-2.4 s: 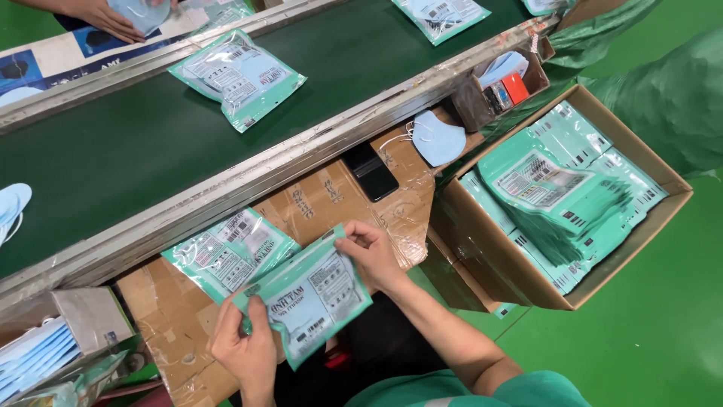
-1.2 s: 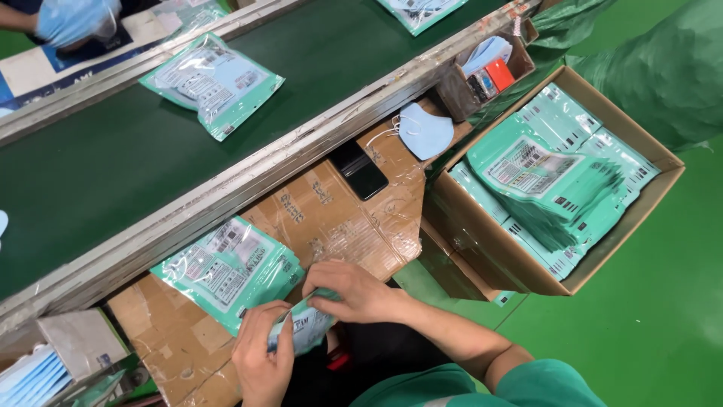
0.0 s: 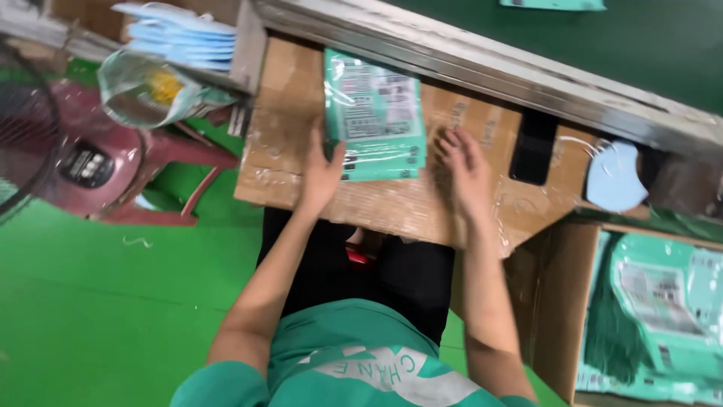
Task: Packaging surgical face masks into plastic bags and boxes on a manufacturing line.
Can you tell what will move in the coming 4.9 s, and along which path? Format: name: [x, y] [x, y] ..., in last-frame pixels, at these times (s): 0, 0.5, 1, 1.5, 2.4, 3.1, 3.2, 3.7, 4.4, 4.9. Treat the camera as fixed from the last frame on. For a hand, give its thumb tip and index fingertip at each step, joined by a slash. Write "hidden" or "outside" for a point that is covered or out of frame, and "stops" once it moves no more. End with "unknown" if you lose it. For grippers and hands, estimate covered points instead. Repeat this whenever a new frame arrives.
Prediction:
bunch of blue face masks: hidden hidden outside [514, 189] [471, 188] [413, 178] [413, 184] [434, 187] [445, 145] [452, 184]
green plastic mask bag: hidden hidden hidden hidden hidden [382, 110] [388, 115] [440, 123] [438, 134] [442, 178]
left hand: [342, 143]/[321, 116] [349, 143]/[326, 108] outside [468, 176]/[491, 152] [445, 192]/[449, 151] [393, 156]/[400, 145] [396, 152]/[401, 144] [402, 160]/[386, 134] [433, 202]/[435, 193] [447, 185]/[463, 163]
right hand: [452, 150]/[458, 129] [398, 165]/[425, 130] [443, 151]/[442, 135] [491, 190]/[540, 164] [476, 199]/[481, 180] [433, 164]/[434, 151] [430, 174]/[429, 168] [458, 176]/[465, 166] [452, 176]/[446, 168] [450, 196]/[468, 178]

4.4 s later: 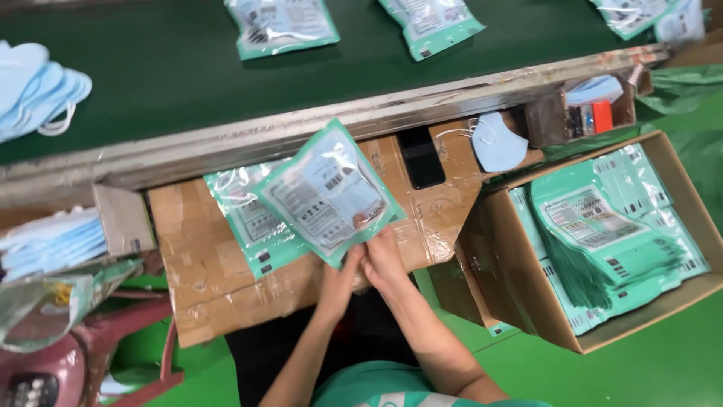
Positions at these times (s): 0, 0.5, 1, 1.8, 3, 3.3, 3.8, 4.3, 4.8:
bunch of blue face masks: [339, 198] [341, 240] [338, 277] [333, 285] [295, 276] [358, 250] hidden hidden hidden
green plastic mask bag: [328, 192] [330, 240] [333, 268] [322, 282] [291, 264] [358, 239] hidden hidden hidden
left hand: [356, 250]/[356, 240] [332, 246]/[331, 224] [295, 255]/[288, 244] [325, 272]/[314, 269] [252, 264]/[256, 269] [290, 253]/[293, 245] [242, 259]/[219, 243] [245, 247]/[217, 235] [228, 248]/[225, 235]
right hand: [357, 220]/[350, 216] [353, 246]/[356, 224] [380, 231]/[383, 228] [364, 255]/[365, 250] [391, 254]/[391, 246] [396, 245]/[388, 227] [354, 207]/[348, 195] [309, 238]/[318, 196] [318, 230]/[316, 197]

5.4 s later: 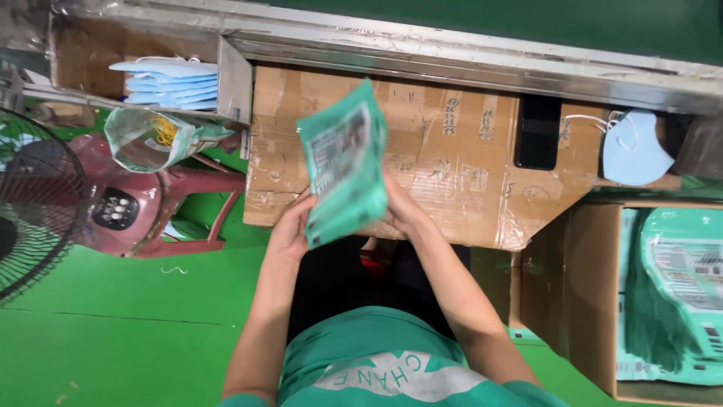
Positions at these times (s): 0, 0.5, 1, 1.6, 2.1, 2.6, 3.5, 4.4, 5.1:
stack of empty green plastic bags: [343, 165] [353, 160] [358, 131] [366, 137] stops
bunch of blue face masks: hidden hidden hidden outside [499, 189] [489, 194] [479, 184] [454, 170] [462, 183]
left hand: [313, 197]/[325, 189] [321, 180]/[320, 160] [341, 160]/[315, 133] outside [488, 208]/[513, 184] [465, 221]/[464, 152] [465, 219]/[457, 187] [413, 173]/[421, 164] [425, 187]/[433, 180]
right hand: [377, 167]/[350, 169] [452, 118]/[424, 104] [400, 153]/[414, 125] [445, 154]/[442, 138] [494, 199]/[526, 168] [468, 211]/[528, 165] [507, 189]/[504, 193] [542, 206]/[531, 188] [528, 204]/[513, 189]

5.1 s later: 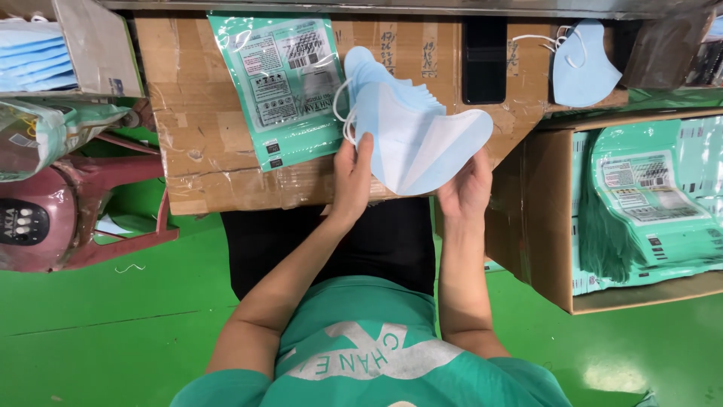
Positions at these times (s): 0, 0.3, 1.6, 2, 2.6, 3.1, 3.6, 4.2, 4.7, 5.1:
bunch of blue face masks: [407, 127] [405, 121] [433, 130] [394, 124] [364, 163] [372, 153] [367, 100] [357, 236] [336, 230] [285, 205]
green plastic mask bag: hidden hidden hidden [281, 83] [322, 89] [335, 82] [351, 85] [349, 230] [335, 215] [284, 195]
left hand: [366, 137]/[375, 127] [412, 170]/[394, 130] [398, 149]/[389, 106] [300, 139]/[304, 124] [328, 129]/[327, 123] [346, 141]/[344, 124] [373, 164]/[369, 149] [355, 237]/[354, 215] [275, 198]/[273, 178] [234, 170]/[239, 161]
right hand: [478, 140]/[461, 125] [457, 141]/[437, 122] [451, 137]/[456, 116] [421, 118]/[415, 101] [370, 148]/[382, 137] [386, 133]/[407, 108] [390, 156]/[383, 148] [382, 224]/[387, 210] [391, 182]/[392, 176] [346, 177]/[351, 174]

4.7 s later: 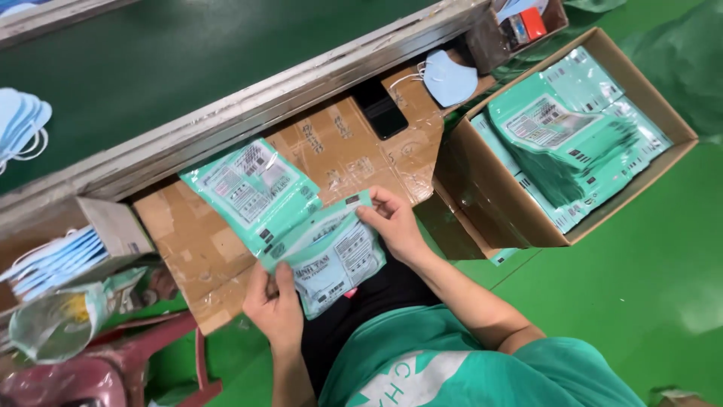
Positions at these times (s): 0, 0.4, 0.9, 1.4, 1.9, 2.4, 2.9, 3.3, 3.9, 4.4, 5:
bunch of blue face masks: [337, 267] [289, 264] [280, 272] [342, 284] [306, 261] [398, 107] hidden hidden hidden hidden hidden
green plastic mask bag: [330, 256] [285, 257] [279, 266] [338, 279] [303, 254] [393, 99] hidden hidden hidden hidden hidden
bunch of blue face masks: hidden hidden hidden hidden [61, 99] [61, 99] [93, 118] [349, 164] [354, 177] [357, 160] [347, 159]
left hand: [281, 264]/[273, 251] [243, 257]/[244, 249] [254, 258]/[255, 253] [321, 267]/[321, 263] [265, 251]/[267, 246] [258, 171]/[236, 154] [173, 81]/[171, 76] [360, 192]/[351, 156] [373, 204]/[334, 164] [374, 188]/[341, 151] [277, 220]/[276, 213]
right hand: [358, 212]/[356, 208] [322, 222]/[324, 218] [310, 252]/[313, 242] [347, 269]/[345, 258] [332, 242]/[332, 228] [439, 111]/[440, 111] [348, 153]/[343, 142] [372, 182]/[369, 158] [363, 198]/[375, 143] [376, 187]/[381, 154] [379, 156]/[383, 137]

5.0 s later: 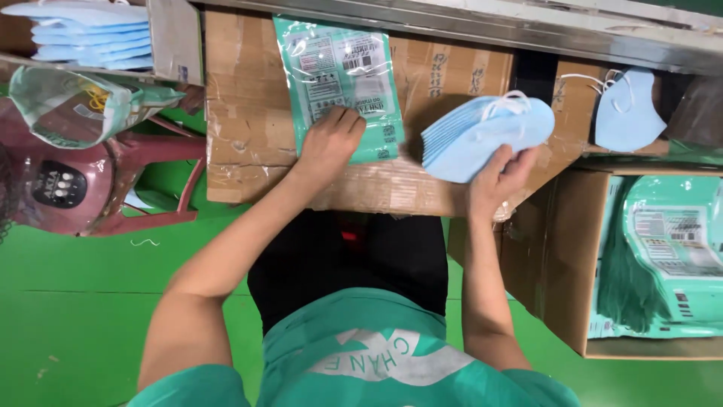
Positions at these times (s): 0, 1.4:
bunch of blue face masks: [486, 136] [413, 143]
right hand: [506, 144]/[526, 127] [444, 133]/[431, 120]

